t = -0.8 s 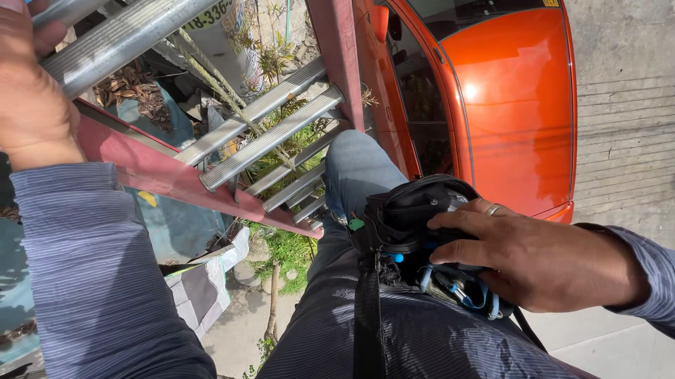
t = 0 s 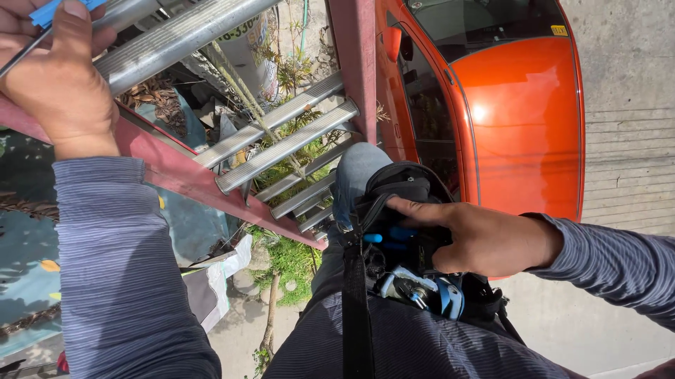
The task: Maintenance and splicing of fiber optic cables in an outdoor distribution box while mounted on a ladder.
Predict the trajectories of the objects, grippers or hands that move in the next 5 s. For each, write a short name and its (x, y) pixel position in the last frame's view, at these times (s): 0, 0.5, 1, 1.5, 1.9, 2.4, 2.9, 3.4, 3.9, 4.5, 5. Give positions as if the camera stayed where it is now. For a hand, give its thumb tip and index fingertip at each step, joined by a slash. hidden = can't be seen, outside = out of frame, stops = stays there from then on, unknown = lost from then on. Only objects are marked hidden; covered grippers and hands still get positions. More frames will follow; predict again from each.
thin black fiber optic cable: (21, 56) (3, 85) (19, 86) outside outside outside outside (0, 184) outside (63, 242) (62, 247)
blue plastic fiber holder: (61, 9) (75, 11) (83, 18) (155, 41) (113, 38) (141, 78) (177, 32) (181, 41) (386, 153) (442, 235) hidden
left hand: (74, 5)/outside outside/(64, 6) (89, 8)/(72, 14) (159, 43)/(156, 35) (124, 41)/(123, 33) (133, 76)/(140, 71) (168, 74)/(144, 48) (175, 74)/(182, 82) (148, 76)/(151, 85) (133, 78)/(132, 91) (137, 68)/(136, 77)
right hand: (445, 263)/(390, 203) (441, 263)/(404, 201) (426, 279)/(437, 221) (350, 148)/(335, 101) (141, 91)/(104, 10) (140, 98)/(114, 61) (177, 38)/(164, 30) (174, 48)/(165, 44) (389, 167)/(388, 162) (445, 246)/(446, 238) (444, 238)/(442, 210)

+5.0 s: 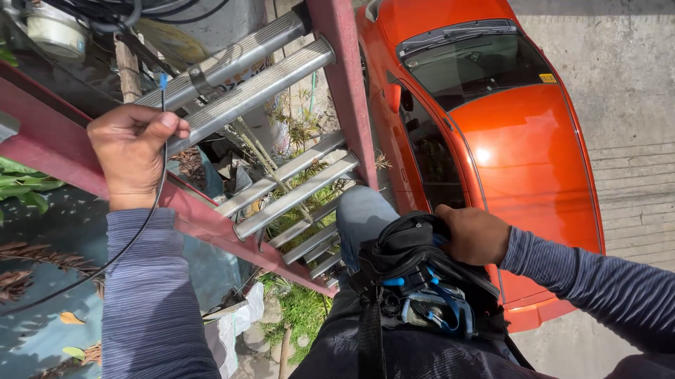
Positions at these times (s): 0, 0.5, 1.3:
thin black fiber optic cable: (111, 261) (144, 223) (162, 207)
left hand: (174, 113)/(173, 121) (206, 126)/(203, 130) (207, 133)/(204, 137)
right hand: (444, 246)/(439, 220) (354, 152)/(347, 133) unknown

